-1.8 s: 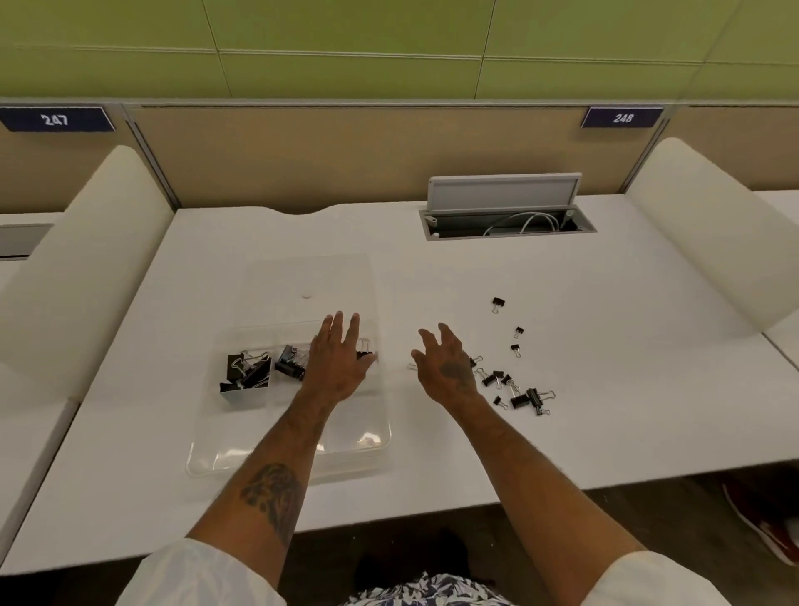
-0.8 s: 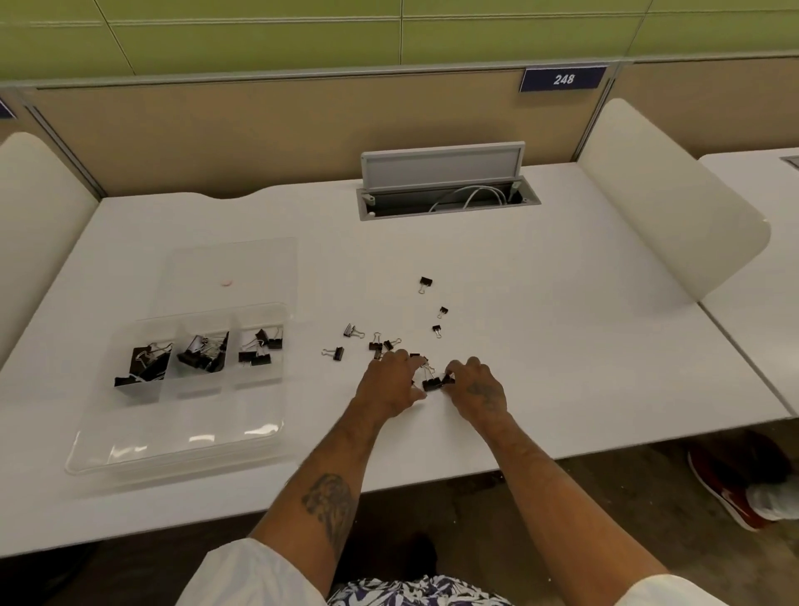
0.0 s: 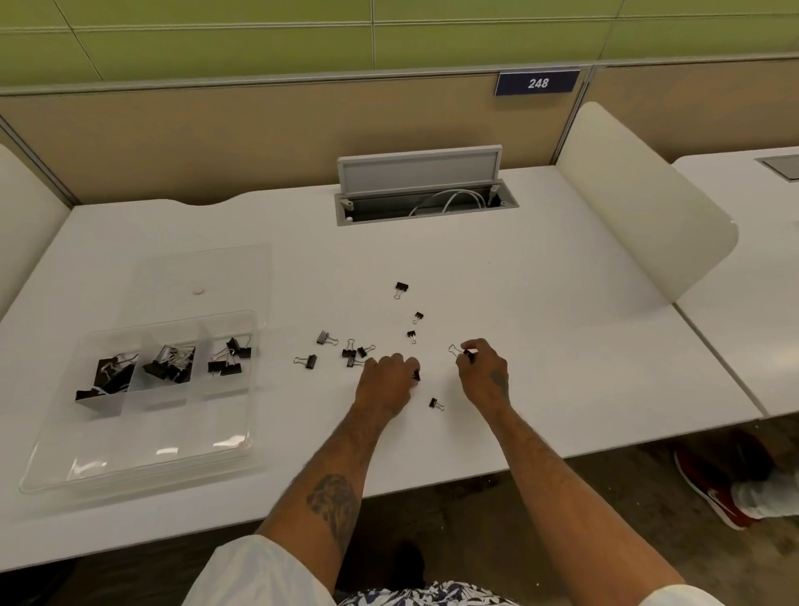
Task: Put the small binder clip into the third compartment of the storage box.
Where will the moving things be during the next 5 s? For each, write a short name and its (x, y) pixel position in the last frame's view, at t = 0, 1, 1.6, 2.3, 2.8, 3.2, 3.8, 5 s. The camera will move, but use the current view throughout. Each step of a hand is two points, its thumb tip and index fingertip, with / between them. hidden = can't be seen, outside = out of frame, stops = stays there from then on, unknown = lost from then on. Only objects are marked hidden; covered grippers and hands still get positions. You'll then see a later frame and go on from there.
small black binder clip: (416, 375) (191, 340) (202, 346) hidden hidden hidden hidden hidden
small black binder clip: (467, 355) (280, 337) (260, 347) (230, 344) stops
shiny grey binder clip: (325, 337) (325, 337) (325, 337) (325, 337) (325, 337) (325, 337) (327, 342) (252, 331)
black binder clip: (350, 352) (350, 352) (350, 352) (350, 352) (348, 352) (347, 352) hidden (282, 334)
left hand: (411, 376)/(413, 368) (200, 343)/(198, 327) (193, 351)/(207, 344) (190, 348)/(173, 315) (234, 345)/(221, 310) (303, 334)/(300, 300) (322, 345)/(326, 321) (236, 323)/(245, 331)
right hand: (464, 359)/(462, 350) (266, 341)/(262, 340) (245, 343)/(248, 340) (219, 335)/(243, 315) (290, 350)/(302, 329) (338, 352)/(346, 337) (360, 338)/(353, 332) (277, 326)/(271, 328)

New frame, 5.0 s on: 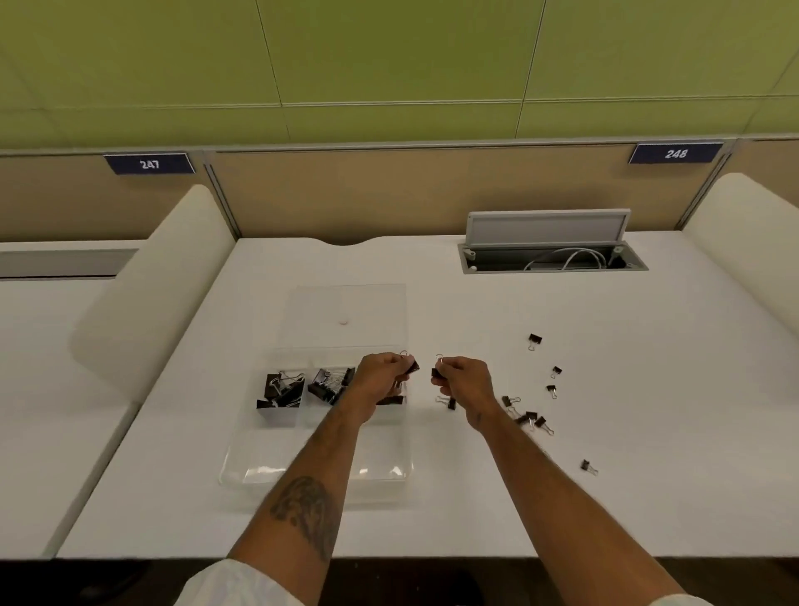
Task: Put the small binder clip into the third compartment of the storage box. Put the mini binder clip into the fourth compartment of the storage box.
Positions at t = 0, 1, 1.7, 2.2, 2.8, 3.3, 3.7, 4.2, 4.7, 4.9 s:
shiny grey binder clip: (411, 366) (271, 440) stops
black binder clip: (437, 372) (295, 425) (282, 447) stops
black binder clip: (449, 404) (449, 404) (449, 404) (449, 403) (449, 403) (455, 394) (459, 387) (368, 364) (259, 424) (266, 454)
black binder clip: (522, 420) (522, 420) (522, 420) (522, 420) (526, 408) (530, 397) (516, 385) (415, 375) (293, 415) (284, 417)
left hand: (411, 358)/(414, 366) (248, 418)/(252, 401) (273, 419)/(257, 377) (389, 400)/(379, 356) (448, 412)/(449, 383) (452, 404)/(455, 397) (463, 387)/(466, 381) (366, 373)/(364, 365) (255, 417)/(260, 423) (250, 425)/(251, 420)
right hand: (441, 365)/(436, 366) (282, 424)/(290, 412) (289, 422)/(323, 385) (419, 411)/(442, 394) (510, 420)/(518, 415) (530, 399)/(523, 400) (514, 383)/(511, 385) (416, 374)/(410, 375) (289, 406)/(286, 404) (281, 415)/(280, 411)

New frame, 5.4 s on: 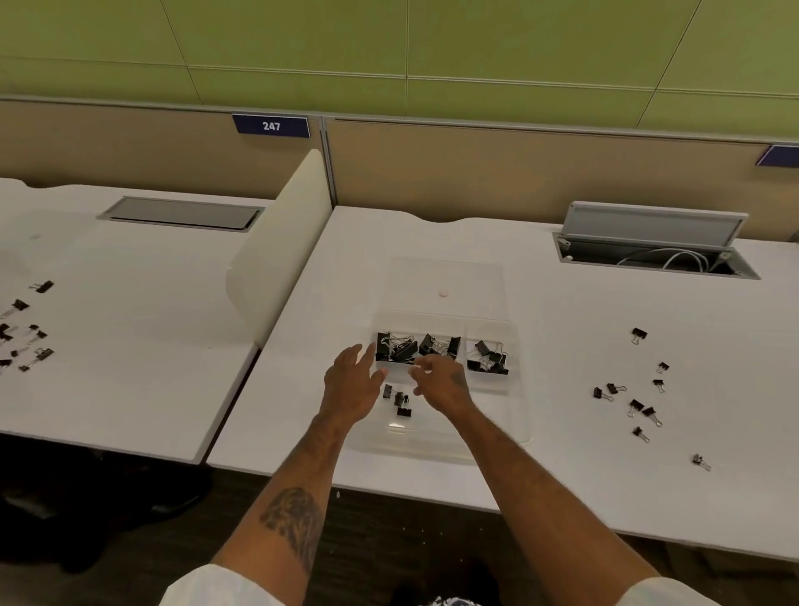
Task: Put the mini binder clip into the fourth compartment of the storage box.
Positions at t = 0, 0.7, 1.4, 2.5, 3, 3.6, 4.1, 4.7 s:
black binder clip: (416, 366) (411, 391) (406, 417) stops
black binder clip: (639, 334) (639, 334) (640, 332) (591, 337) (487, 344) (411, 374) (397, 401) (397, 401)
left hand: (382, 368)/(369, 342) (507, 358)/(491, 322) (540, 350)/(520, 321) (528, 349)/(508, 317) (418, 392)/(393, 346) (406, 421)/(378, 357) (407, 410)/(382, 351) (481, 382)/(464, 330)
right hand: (412, 366)/(413, 364) (547, 356)/(561, 338) (635, 340)/(634, 323) (596, 336)/(595, 326) (487, 341)/(484, 333) (402, 378)/(410, 369) (403, 373)/(418, 336) (501, 370)/(520, 342)

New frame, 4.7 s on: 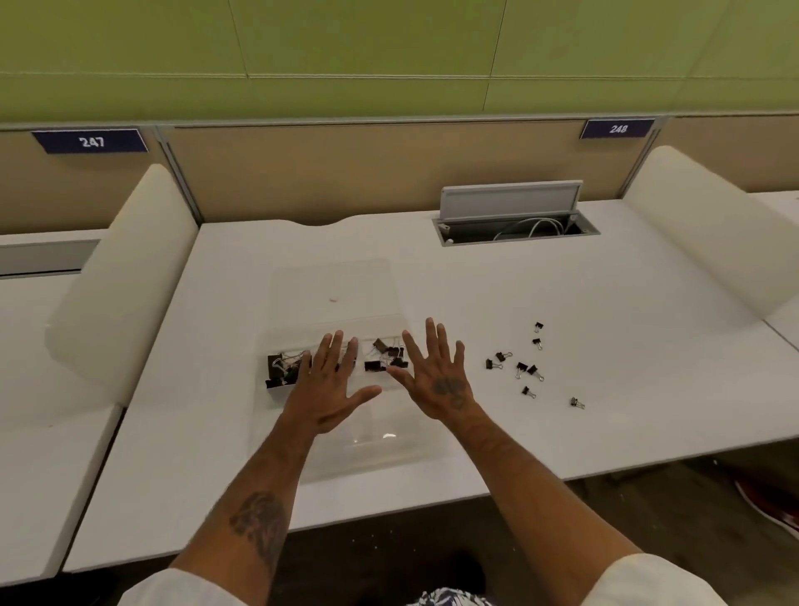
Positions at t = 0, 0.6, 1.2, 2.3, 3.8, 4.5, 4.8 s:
mini black binder clip: (489, 364) (489, 364) (491, 365) (442, 357) (340, 428) stops
mini black binder clip: (533, 370) (538, 368) (542, 367) (487, 350) (374, 387) (363, 395) (359, 398)
left hand: (375, 386)/(352, 336) (507, 369)/(484, 327) (501, 371)/(487, 352) (451, 360)/(450, 357) (332, 396)/(317, 356) (369, 387)/(351, 343) (435, 368)/(421, 327)
right hand: (393, 369)/(409, 335) (524, 366)/(531, 352) (543, 371)/(545, 366) (487, 348)/(490, 348) (361, 396)/(360, 383) (401, 389)/(415, 352) (465, 374)/(475, 361)

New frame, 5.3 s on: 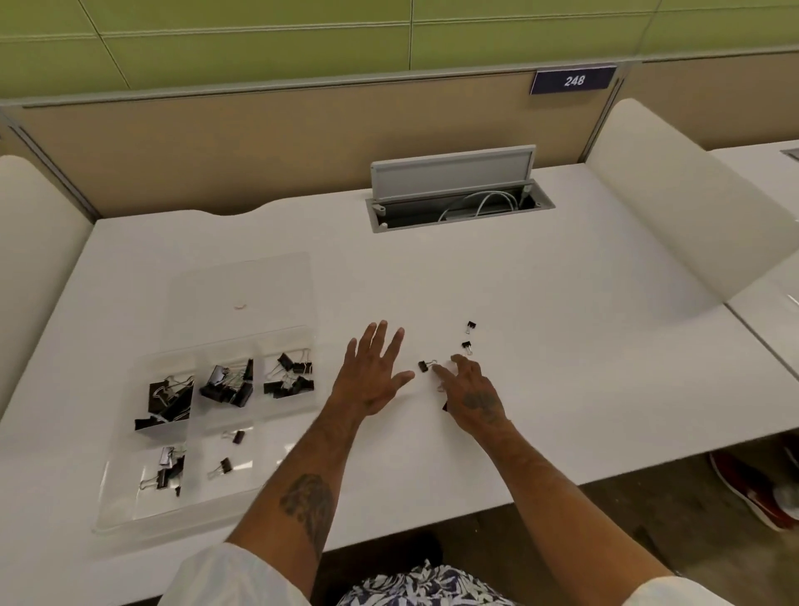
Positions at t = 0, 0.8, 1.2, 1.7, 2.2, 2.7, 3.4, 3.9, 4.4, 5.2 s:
mini black binder clip: (423, 366) (431, 363) (423, 381) (356, 369) (228, 427) (245, 454) stops
mini black binder clip: (459, 369) (490, 348) (488, 352) (406, 367) (270, 421) (260, 425) (248, 479) stops
left hand: (410, 369)/(398, 327) (431, 370)/(423, 358) (413, 380)/(415, 371) (362, 381)/(363, 371) (230, 444)/(232, 431) (196, 450)/(203, 423) (188, 466)/(167, 406) (268, 443)/(252, 383) (428, 406)/(411, 357) (443, 412)/(452, 403)
right hand: (456, 397)/(441, 370) (489, 349)/(482, 341) (483, 349)/(477, 349) (403, 372)/(394, 357) (267, 429)/(260, 408) (251, 439)/(250, 421) (207, 468)/(241, 399) (299, 448)/(330, 387) (468, 421)/(472, 387) (511, 419)/(500, 403)

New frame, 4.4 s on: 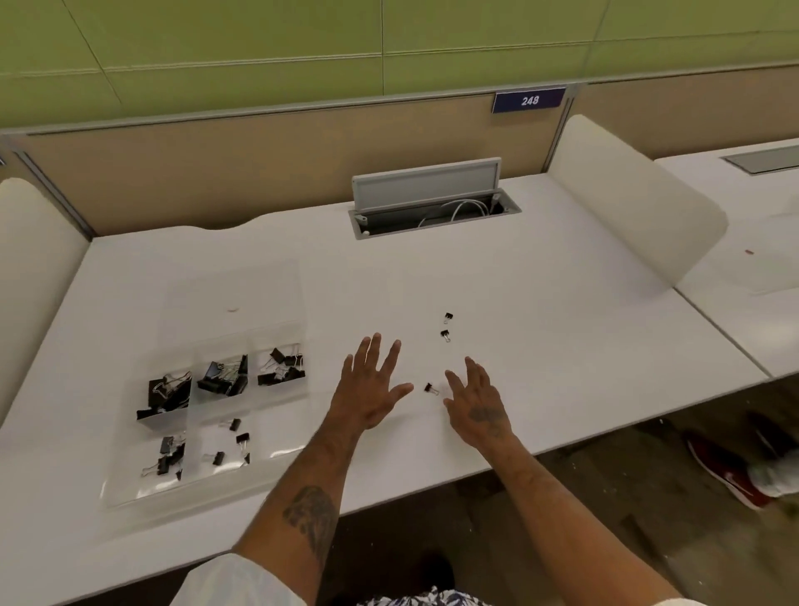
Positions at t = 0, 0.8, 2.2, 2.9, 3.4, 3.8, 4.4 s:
tiny black binder clip: hidden hidden (308, 386) (292, 425) stops
left hand: (410, 381)/(394, 340) (426, 392)/(435, 385) (268, 406)/(270, 394) (250, 412)/(231, 365) (306, 387)/(292, 343) (382, 342)/(367, 304) (439, 333)/(420, 305)
right hand: (448, 397)/(451, 368) (488, 396)/(478, 383) (295, 394)/(294, 390) (280, 397)/(300, 352) (347, 380)/(372, 340) (418, 335)/(430, 311) (466, 341)/(454, 323)

